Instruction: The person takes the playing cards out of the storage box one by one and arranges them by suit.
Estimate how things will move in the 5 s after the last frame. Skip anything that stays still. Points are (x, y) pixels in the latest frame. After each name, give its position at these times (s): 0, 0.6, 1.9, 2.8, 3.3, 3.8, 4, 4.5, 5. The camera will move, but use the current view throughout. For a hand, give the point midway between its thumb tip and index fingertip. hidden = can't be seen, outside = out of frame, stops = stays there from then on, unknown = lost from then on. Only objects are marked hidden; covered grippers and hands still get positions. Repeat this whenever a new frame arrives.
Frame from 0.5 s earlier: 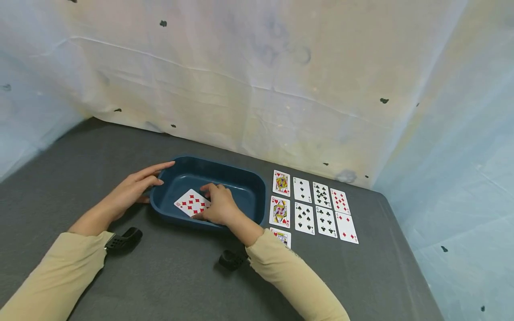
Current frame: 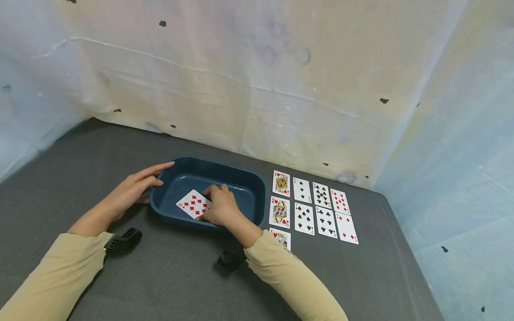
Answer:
ten of diamonds playing card: (197, 205) (212, 194) (311, 214) (341, 237) (351, 249) (354, 259) stops
right hand: (196, 206) (208, 189) (309, 210) (340, 233) (350, 245) (353, 254) (353, 255) (350, 258) (350, 258)

